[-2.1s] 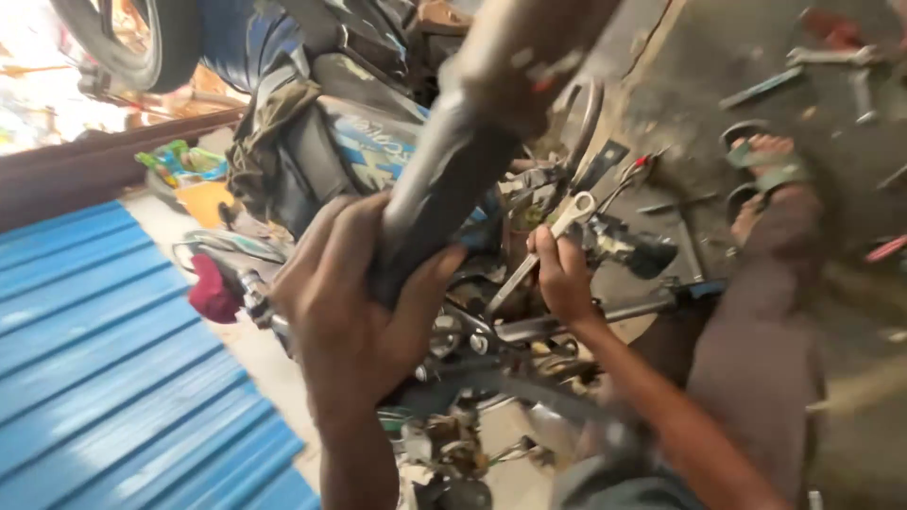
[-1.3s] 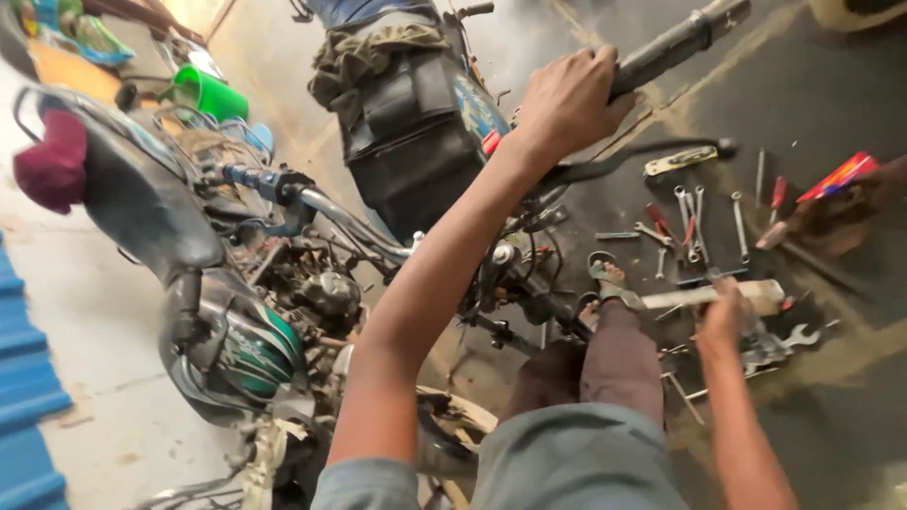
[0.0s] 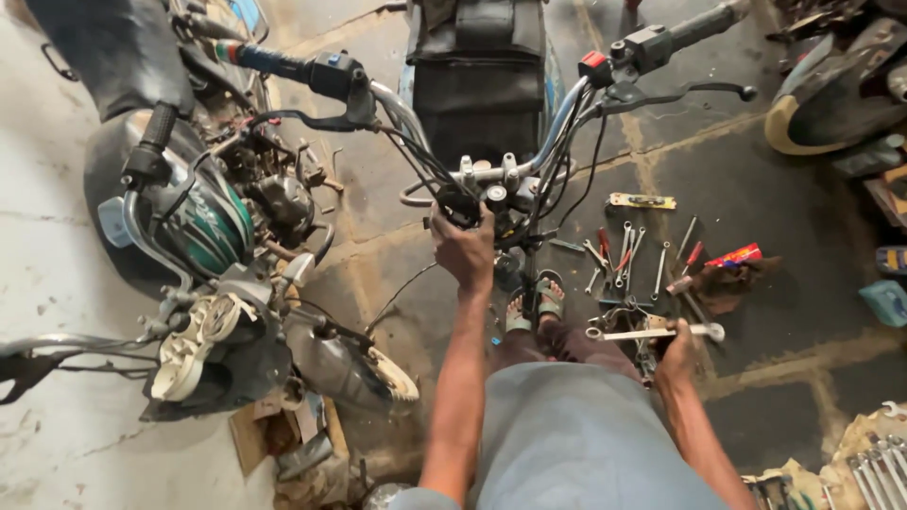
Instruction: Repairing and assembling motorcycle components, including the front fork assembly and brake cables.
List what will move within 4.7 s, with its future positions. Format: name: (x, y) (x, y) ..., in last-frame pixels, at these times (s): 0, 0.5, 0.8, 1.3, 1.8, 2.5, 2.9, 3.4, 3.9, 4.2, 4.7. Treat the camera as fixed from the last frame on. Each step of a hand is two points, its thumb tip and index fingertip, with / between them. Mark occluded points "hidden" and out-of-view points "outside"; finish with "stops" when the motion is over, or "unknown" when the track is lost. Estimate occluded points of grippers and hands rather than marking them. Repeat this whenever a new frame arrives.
silver ring spanner: (655, 333) (588, 235) (536, 238) (567, 251) (578, 249) (581, 250) hidden hidden hidden hidden hidden
motorcycle handlebar and front fork assembly: (489, 178) (481, 182) (470, 185) (477, 187) (482, 179) (500, 177) (482, 190) (464, 223) (523, 242) (533, 243) (567, 241)
left hand: (480, 201)/(434, 198) (488, 262)/(451, 247) (481, 250)/(467, 238) (474, 246)/(469, 235) (505, 261)/(484, 245) (525, 256)/(512, 237) (516, 267)/(509, 244) (431, 300)/(426, 292) (472, 268)/(492, 285) (477, 260)/(492, 262) (502, 281)/(499, 281)
right hand: (684, 319)/(671, 323) (575, 233)/(563, 246) (499, 245)/(504, 238) (545, 244)/(544, 246) (547, 242)/(546, 241) (548, 246)/(542, 235) (526, 257)/(520, 265) (505, 272)/(503, 273) (535, 294)/(534, 290) (552, 280)/(545, 281) (578, 283)/(572, 284)

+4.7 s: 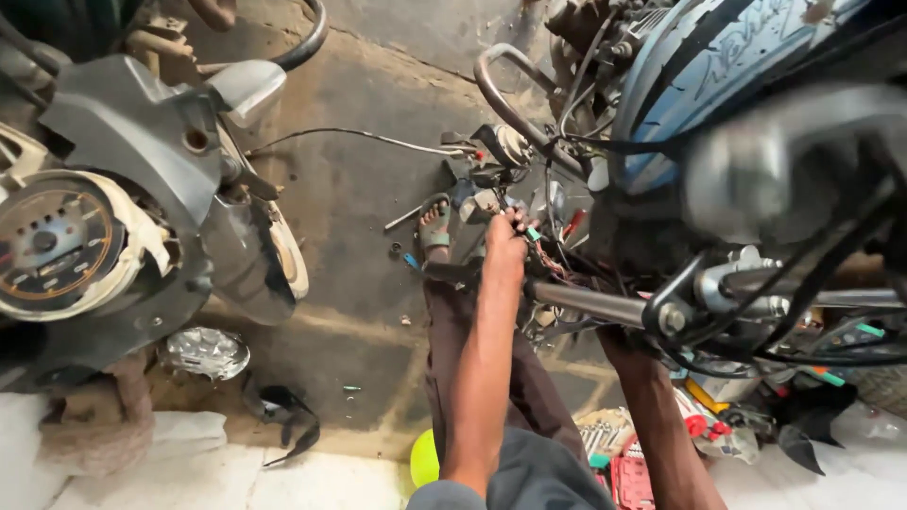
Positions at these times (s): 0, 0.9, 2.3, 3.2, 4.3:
silver ring spanner: hidden hidden (621, 361) (607, 390) (596, 391)
motorcycle handlebar and front fork assembly: (737, 290) (752, 274) (742, 275) stops
left hand: (515, 212)/(514, 211) (480, 236)/(487, 238) (472, 262)/(479, 260) (499, 210)/(504, 196) (528, 239)/(509, 201)
right hand: (645, 302)/(627, 291) (655, 285)/(632, 270) (618, 333)/(588, 334) (647, 359)/(610, 352) (621, 360)/(593, 360)

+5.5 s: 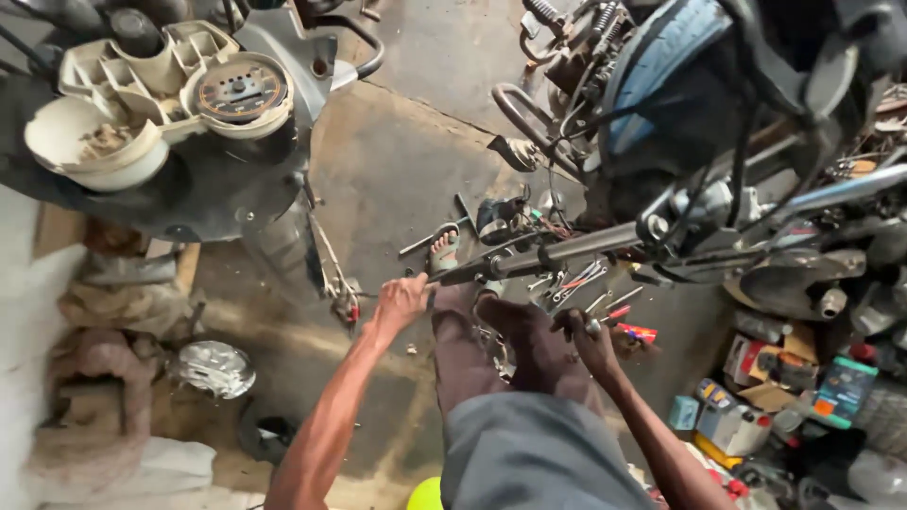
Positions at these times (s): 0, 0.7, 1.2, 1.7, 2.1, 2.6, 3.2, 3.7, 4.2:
silver ring spanner: (591, 327) (569, 307) (483, 331) (422, 326) (423, 324) (395, 383) (408, 375) (391, 378) (383, 368)
round drum brake plate with cables: (344, 302) (407, 319) (457, 332) (404, 325) (412, 323) (385, 424) (350, 395) (334, 405) (330, 398)
left hand: (429, 285)/(421, 287) (466, 299)/(451, 303) (470, 280)/(463, 275) (474, 269)/(470, 273) (500, 245)/(494, 256) (474, 229)/(467, 224) (373, 471)/(352, 461) (342, 457)/(341, 451) (324, 446)/(339, 453)
right hand: (575, 312)/(559, 324) (559, 291)/(548, 302) (480, 327)/(470, 314) (399, 361)/(412, 311) (406, 338)/(428, 311) (388, 396)/(396, 390) (380, 370)/(382, 378) (367, 382)/(369, 387) (362, 375)/(361, 379)

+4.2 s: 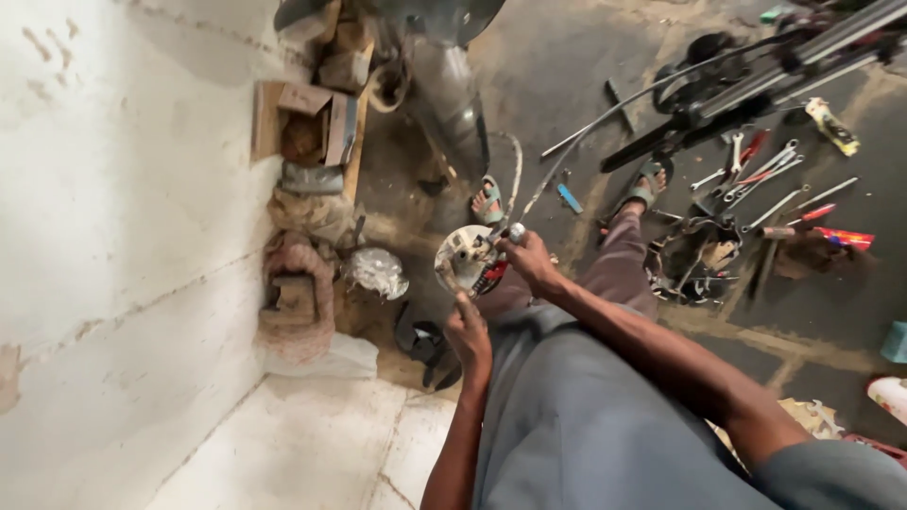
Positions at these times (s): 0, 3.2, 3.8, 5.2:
silver ring spanner: (517, 238) (521, 177) (507, 201) (515, 192)
round drum brake plate with cables: (469, 261) (493, 212) (481, 233) (486, 226)
right hand: (498, 242)/(496, 248) (513, 193)/(514, 198) (502, 211)/(505, 215) (512, 202)/(511, 206)

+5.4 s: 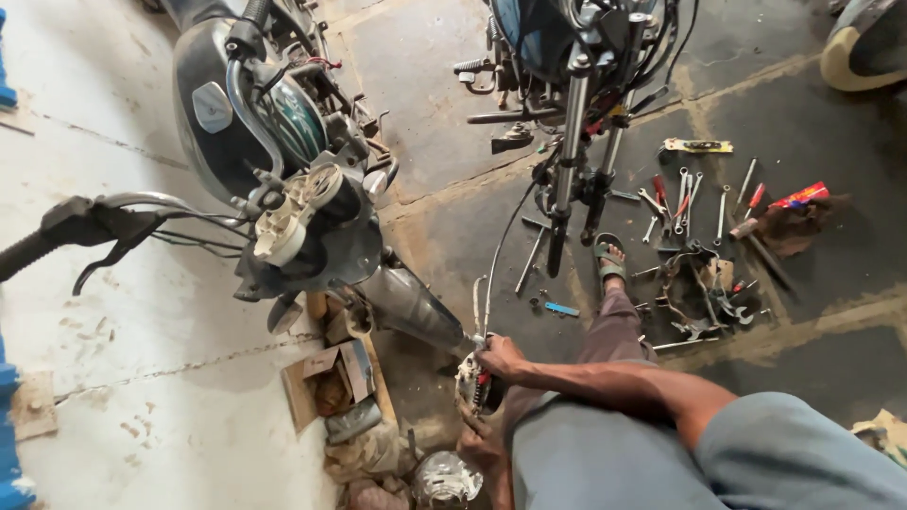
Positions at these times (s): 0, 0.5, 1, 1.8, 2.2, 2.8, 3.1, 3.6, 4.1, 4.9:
left hand: (466, 409)/(473, 420) (476, 407)/(478, 414) (478, 408)/(474, 413) (465, 405)/(485, 421) (461, 413)/(480, 424) (474, 405)/(479, 408) (473, 410)/(484, 422) (468, 408)/(483, 419) (485, 407)/(483, 406) (462, 406)/(488, 422)

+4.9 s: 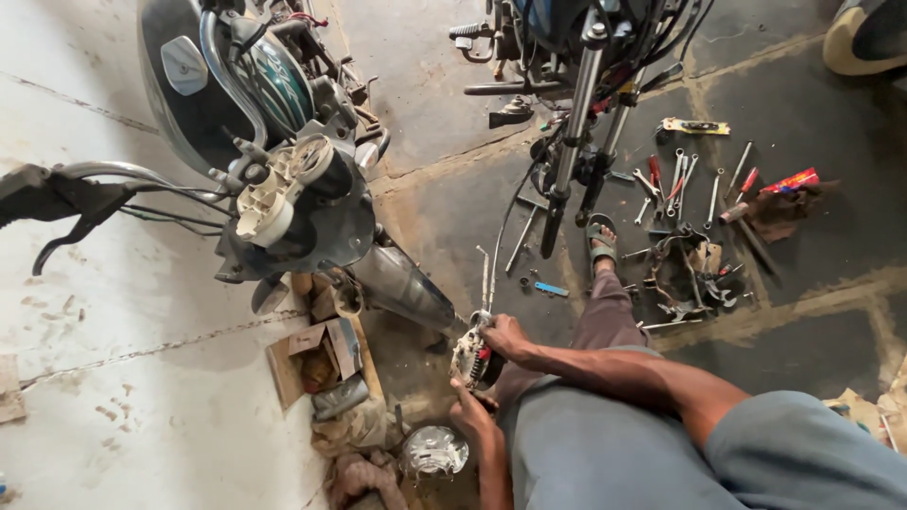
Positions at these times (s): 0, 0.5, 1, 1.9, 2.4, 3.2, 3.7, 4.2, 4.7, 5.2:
left hand: (454, 380)/(480, 396) (454, 385)/(476, 398) (455, 384)/(466, 391) (466, 384)/(469, 396) (459, 383)/(475, 396) (459, 387)/(476, 401) (471, 387)/(468, 397) (453, 387)/(478, 402) stops

